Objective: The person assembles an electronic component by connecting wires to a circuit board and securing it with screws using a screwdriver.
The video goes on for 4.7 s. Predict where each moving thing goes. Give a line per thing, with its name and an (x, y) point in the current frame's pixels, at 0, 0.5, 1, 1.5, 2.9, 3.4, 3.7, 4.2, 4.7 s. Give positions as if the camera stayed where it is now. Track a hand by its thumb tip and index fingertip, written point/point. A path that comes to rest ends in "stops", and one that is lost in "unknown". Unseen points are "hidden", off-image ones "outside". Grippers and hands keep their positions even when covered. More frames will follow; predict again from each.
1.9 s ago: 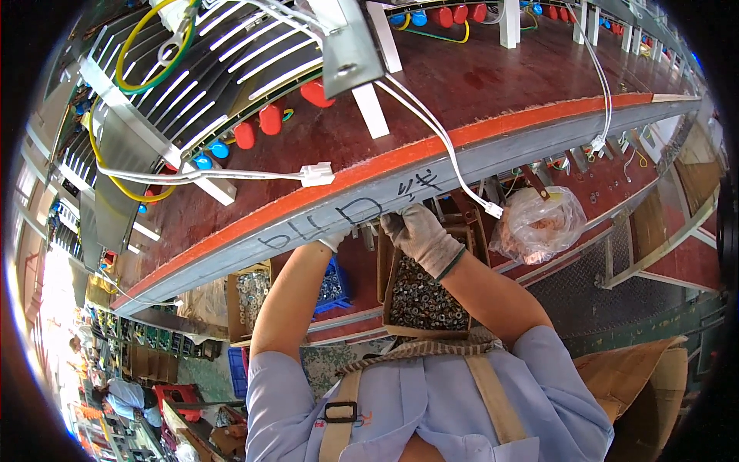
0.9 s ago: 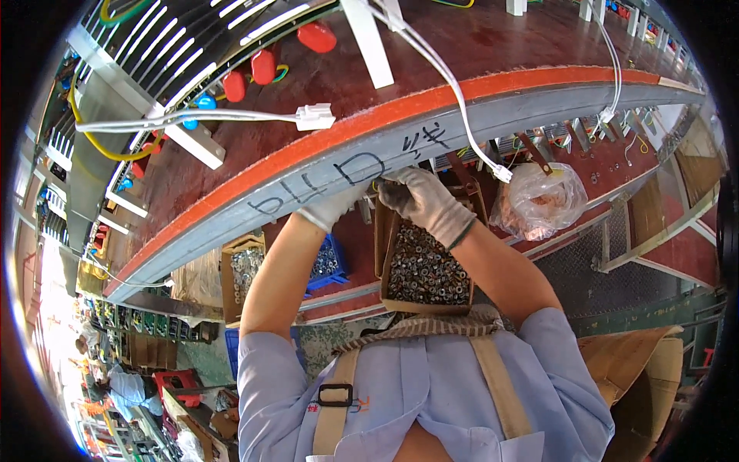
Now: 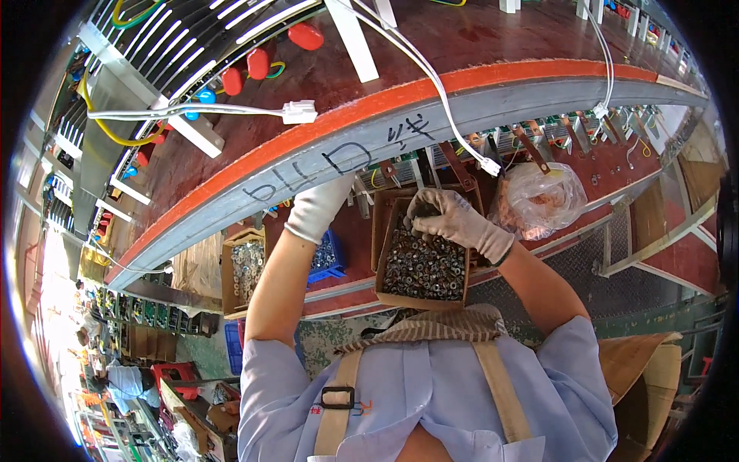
small metal nut: (413, 222) (363, 188) (363, 195) (364, 195) hidden hidden hidden hidden hidden
left hand: (346, 160)/(346, 145) (321, 217)/(318, 207) (329, 220)/(328, 210) (345, 182)/(334, 169) (314, 259)/(316, 251) (257, 267)/(251, 255) (246, 260)/(246, 259) (333, 178)/(323, 166) (350, 182)/(352, 170)
right hand: (416, 222)/(409, 213) (371, 180)/(367, 178) (374, 174)/(372, 171) (377, 180)/(376, 168) (363, 177)/(370, 178) (357, 181)/(368, 167) (359, 176)/(368, 164) (365, 182)/(370, 176) (366, 183)/(371, 175)

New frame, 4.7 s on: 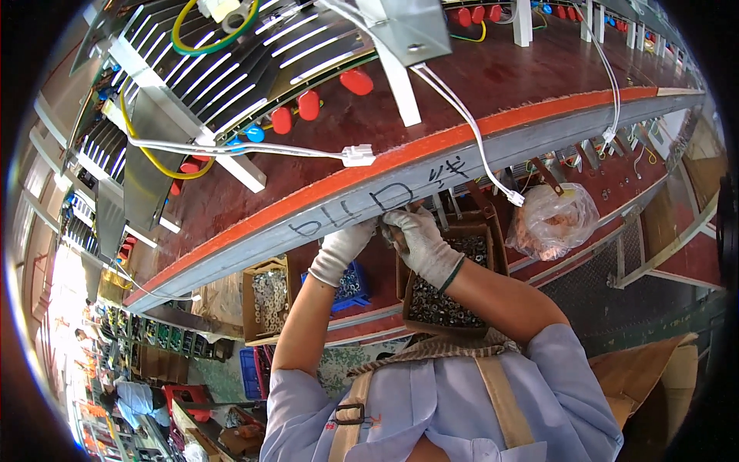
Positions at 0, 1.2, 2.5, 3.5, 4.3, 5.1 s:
left hand: (372, 212)/(373, 201) (334, 257)/(333, 244) (371, 206)/(368, 195) (379, 207)/(371, 194) (344, 217)/(335, 207) (327, 250)/(326, 242)
right hand: (388, 213)/(393, 205) (384, 217)/(388, 206) (383, 216)/(385, 207) (389, 214)/(391, 206) (436, 234)/(436, 225) (440, 249)/(436, 245)

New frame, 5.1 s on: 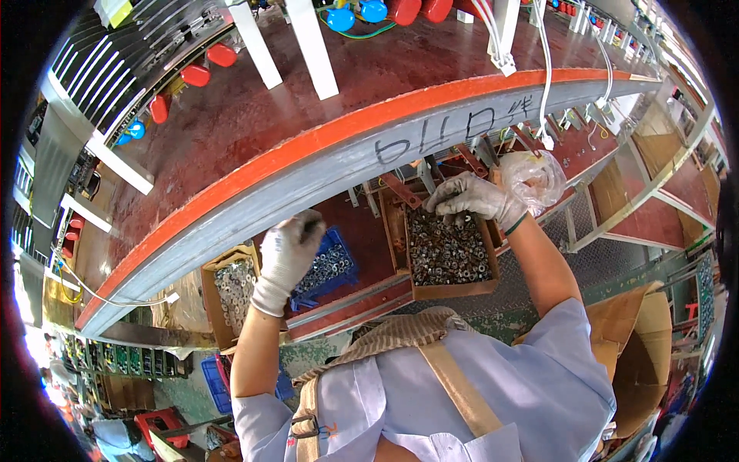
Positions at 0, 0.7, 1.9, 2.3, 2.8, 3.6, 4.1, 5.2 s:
small metal nut: (428, 208) (320, 219) hidden hidden hidden hidden hidden hidden
left hand: (317, 225)/(315, 217) (317, 179)/(311, 162) (322, 167)/(319, 152) (287, 163)/(283, 149) (268, 201)/(272, 198) (264, 205)/(262, 196) (285, 197)/(279, 186) (282, 191)/(288, 175)
right hand: (440, 211)/(433, 209) (328, 204)/(327, 203) (310, 184)/(308, 180) (309, 180)/(309, 178) (312, 170)/(311, 167) (313, 165)/(307, 160) (324, 174)/(314, 168) (304, 185)/(303, 177)

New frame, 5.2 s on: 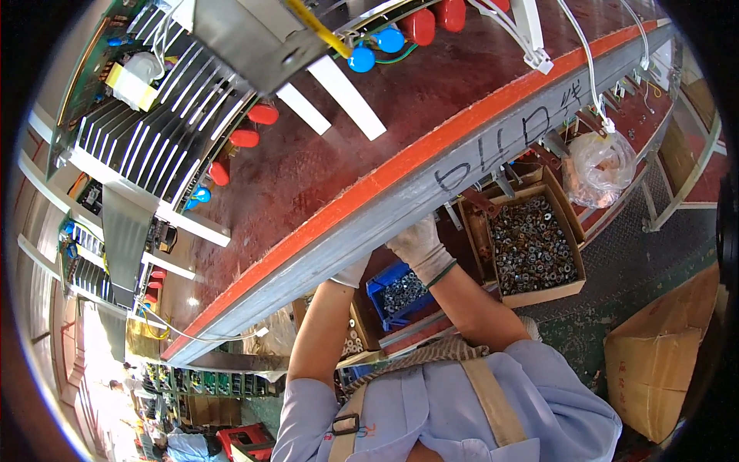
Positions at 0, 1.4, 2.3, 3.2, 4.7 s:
left hand: (362, 216)/(365, 199) (335, 319)/(332, 313) (372, 190)/(363, 175) (381, 265)/(381, 247) (357, 192)/(353, 181)
right hand: (382, 208)/(379, 201) (385, 188)/(388, 193) (392, 194)/(389, 198) (397, 199)/(392, 198) (381, 204)/(378, 199)

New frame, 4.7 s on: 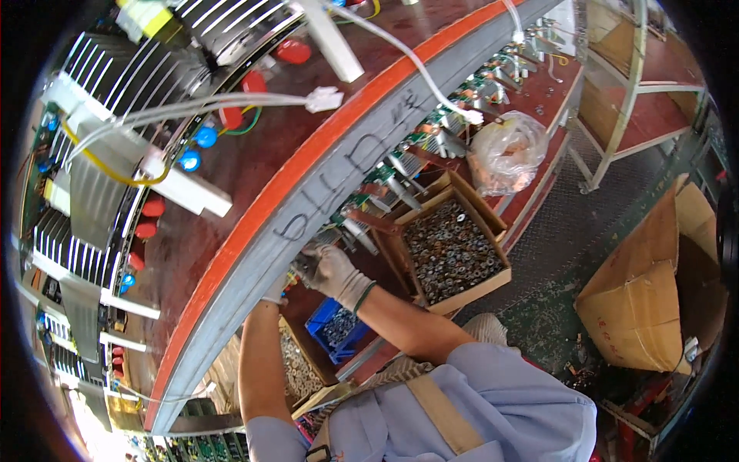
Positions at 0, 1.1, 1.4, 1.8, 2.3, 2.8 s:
left hand: (298, 230)/(294, 220) (305, 224)/(292, 215) (314, 223)/(302, 209) (316, 219)/(301, 204) (315, 221)/(308, 211) (305, 221)/(300, 209)

